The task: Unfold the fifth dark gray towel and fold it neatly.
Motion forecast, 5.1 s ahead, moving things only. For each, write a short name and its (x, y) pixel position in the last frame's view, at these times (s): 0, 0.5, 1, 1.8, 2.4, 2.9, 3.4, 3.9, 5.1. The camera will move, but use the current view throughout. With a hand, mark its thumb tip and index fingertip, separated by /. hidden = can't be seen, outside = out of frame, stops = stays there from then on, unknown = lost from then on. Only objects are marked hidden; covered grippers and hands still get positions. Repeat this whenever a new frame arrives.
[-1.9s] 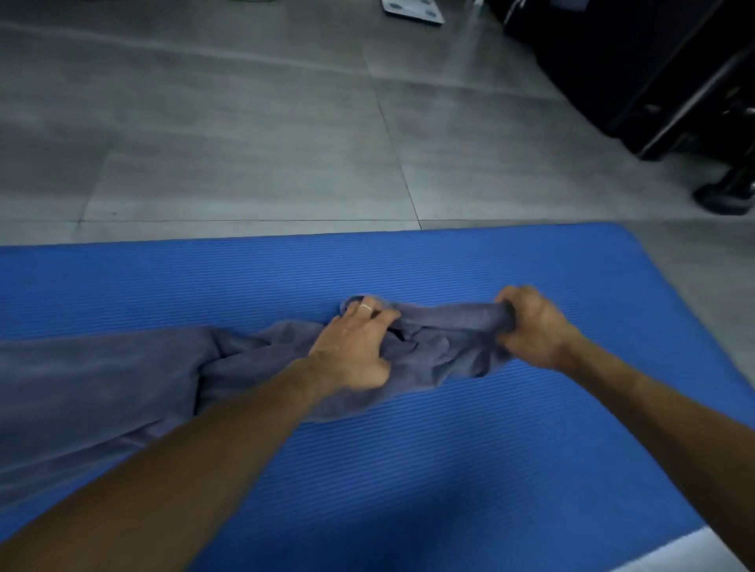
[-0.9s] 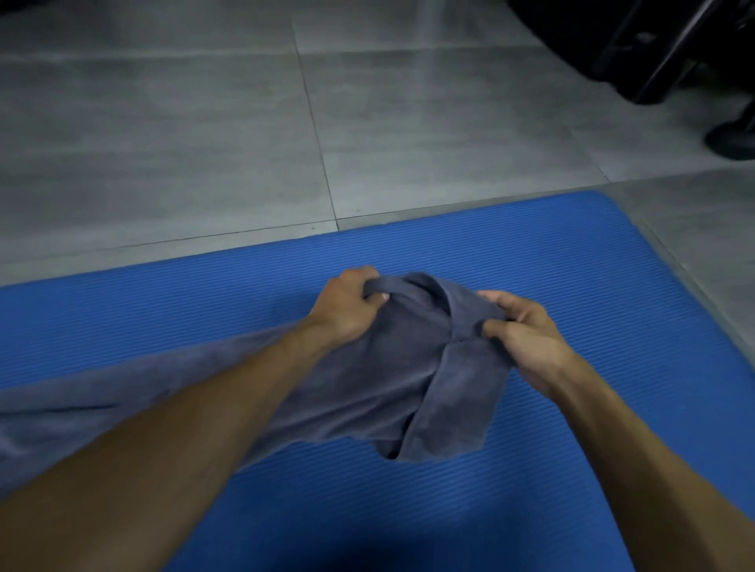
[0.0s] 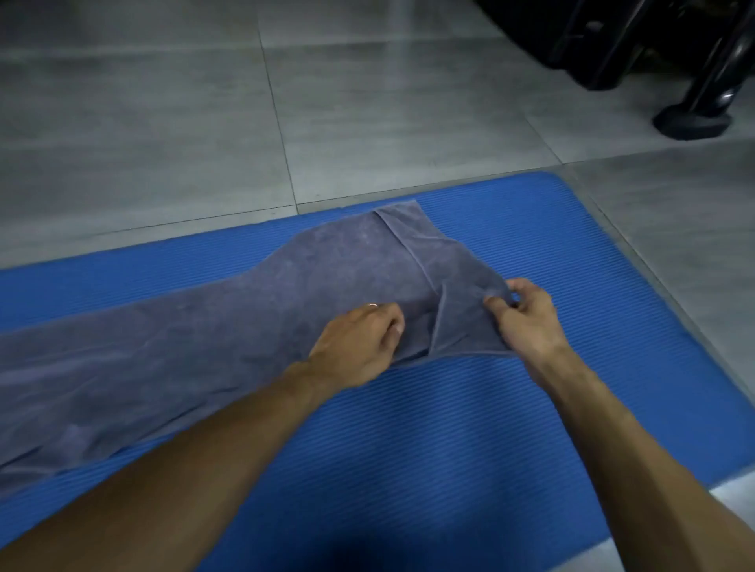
dark gray towel with white logo: (212, 342) (255, 351) (249, 363) (224, 370) (150, 394) (137, 395) (113, 450) (129, 456) outside
left hand: (395, 322)/(397, 326) (409, 394)/(409, 388) (386, 454)/(388, 417) (354, 481)/(363, 474) (228, 519)/(233, 477) (192, 494)/(202, 496) outside outside outside
right hand: (484, 296)/(486, 294) (517, 380)/(516, 353) (457, 459)/(457, 440) (408, 508)/(410, 494) (278, 528)/(300, 488) (305, 520)/(306, 517) outside outside outside

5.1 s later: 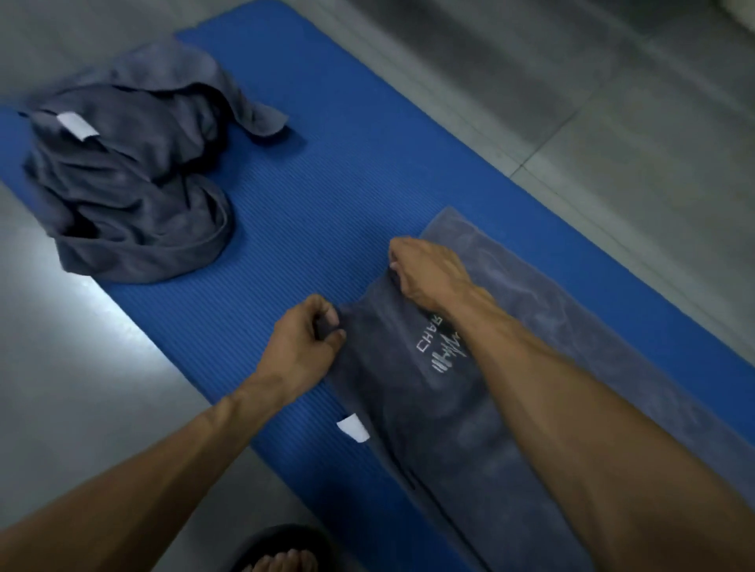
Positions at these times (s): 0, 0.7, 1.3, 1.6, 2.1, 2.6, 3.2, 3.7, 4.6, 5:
dark gray towel with white logo: (554, 519) (483, 403) (459, 380) (485, 395) (553, 429) (582, 459) (690, 559) (695, 568) outside (701, 561)
left hand: (336, 332)/(332, 325) (307, 273)/(297, 275) (364, 293)/(348, 249) (439, 290)/(433, 257) (528, 366)/(517, 322) (730, 540)/(711, 478) outside outside outside outside
right hand: (398, 257)/(400, 261) (442, 175)/(441, 178) (406, 183)/(417, 156) (461, 226)/(470, 207) (590, 330)/(600, 302) outside outside outside outside outside

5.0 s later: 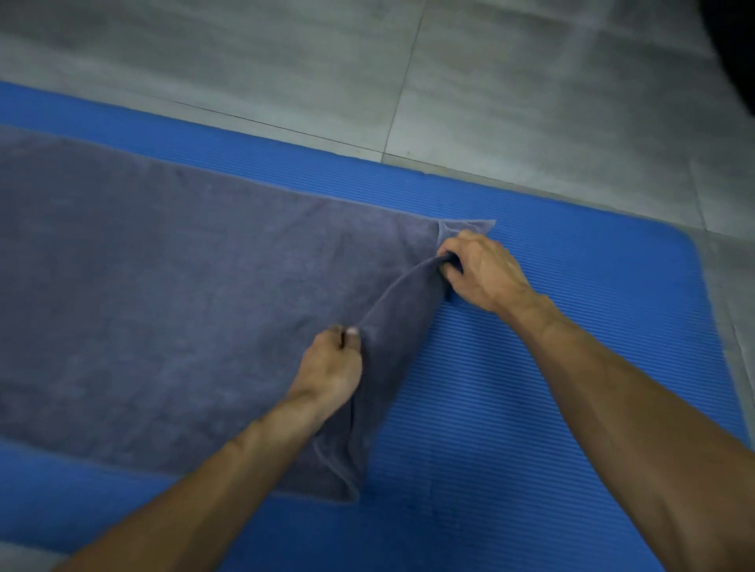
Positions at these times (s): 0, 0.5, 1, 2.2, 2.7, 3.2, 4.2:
dark gray towel with white logo: (189, 313) (75, 277) outside outside outside outside outside
left hand: (355, 329)/(362, 348) (153, 296)/(139, 314) outside outside outside (4, 282)/outside (83, 352)/(89, 334)
right hand: (445, 259)/(443, 262) (274, 186)/(284, 182) outside/(1, 117) outside outside (92, 179)/(113, 149) (190, 205)/(189, 180)

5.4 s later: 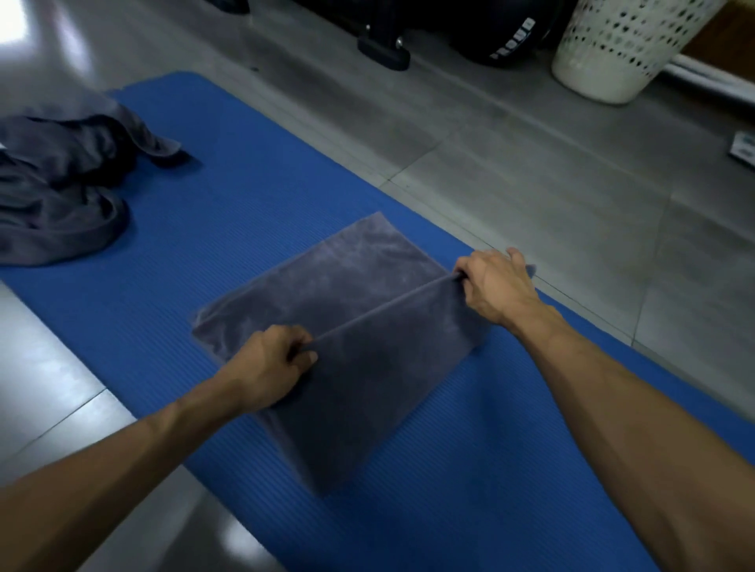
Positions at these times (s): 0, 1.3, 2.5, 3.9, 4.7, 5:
dark gray towel with white logo: (360, 336) (328, 314) (330, 308) (367, 370) stops
left hand: (312, 353)/(309, 361) (320, 317)/(287, 261) (358, 388)/(357, 359) (331, 327)/(325, 318) (346, 379)/(340, 326) (347, 378)/(342, 324)
right hand: (472, 272)/(460, 276) (355, 235)/(363, 213) (445, 284)/(450, 285) (427, 335)/(431, 337) (386, 365)/(393, 327) (421, 349)/(435, 317)

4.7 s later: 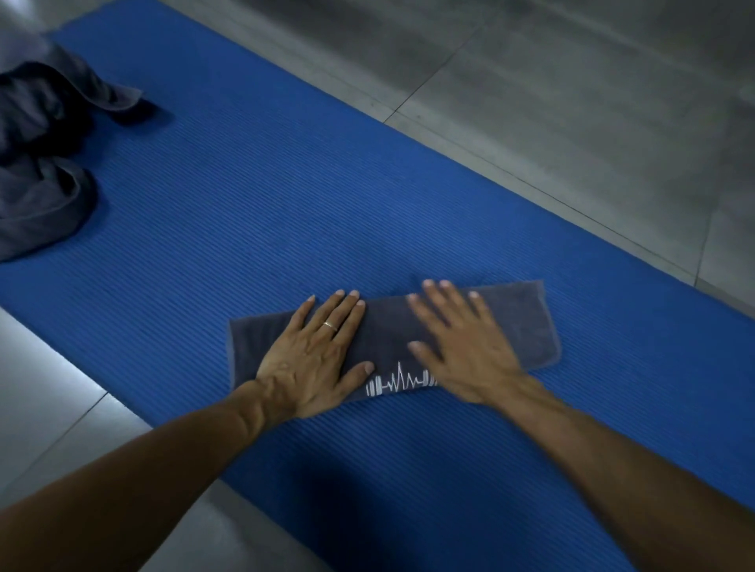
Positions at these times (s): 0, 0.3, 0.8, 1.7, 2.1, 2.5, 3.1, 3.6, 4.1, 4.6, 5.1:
dark gray towel with white logo: (393, 342) (396, 342) (378, 347) (390, 336) (468, 353) (476, 350) (459, 355) (466, 349) (472, 317) (410, 291) (429, 323)
left hand: (372, 360)/(358, 298) (373, 358)/(360, 295) (288, 354)/(280, 301) (272, 225)/(286, 288) (431, 386)/(428, 356) (447, 360)/(424, 309) (431, 435)/(451, 385) (433, 445)/(451, 379) (439, 362)/(434, 313) (359, 284)/(348, 271) (358, 413)/(336, 394)
right hand: (416, 339)/(419, 292) (454, 317)/(467, 277) (416, 335)/(436, 296) (330, 337)/(345, 333) (514, 325)/(519, 303) (519, 325)/(520, 335) (484, 356)/(474, 308) (519, 344)/(505, 300) (482, 368)/(490, 296) (433, 306)/(458, 285) (441, 359)/(496, 331)

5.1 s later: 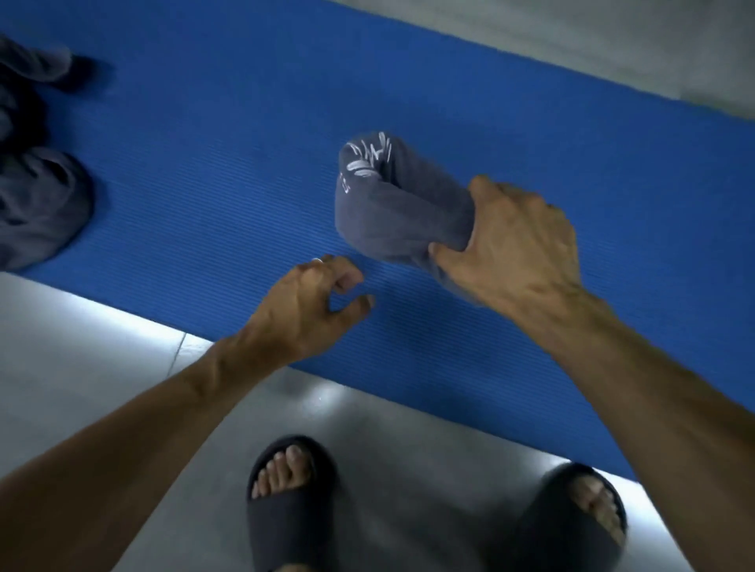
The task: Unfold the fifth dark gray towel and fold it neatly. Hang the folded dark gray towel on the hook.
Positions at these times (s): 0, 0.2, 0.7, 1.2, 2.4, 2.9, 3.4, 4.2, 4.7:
dark gray towel with white logo: (413, 212) (507, 125) hidden hidden hidden hidden hidden hidden hidden
left hand: (375, 294)/(356, 288) (410, 276)/(375, 262) unknown
right hand: (429, 238)/(470, 204) (535, 178)/(632, 128) unknown

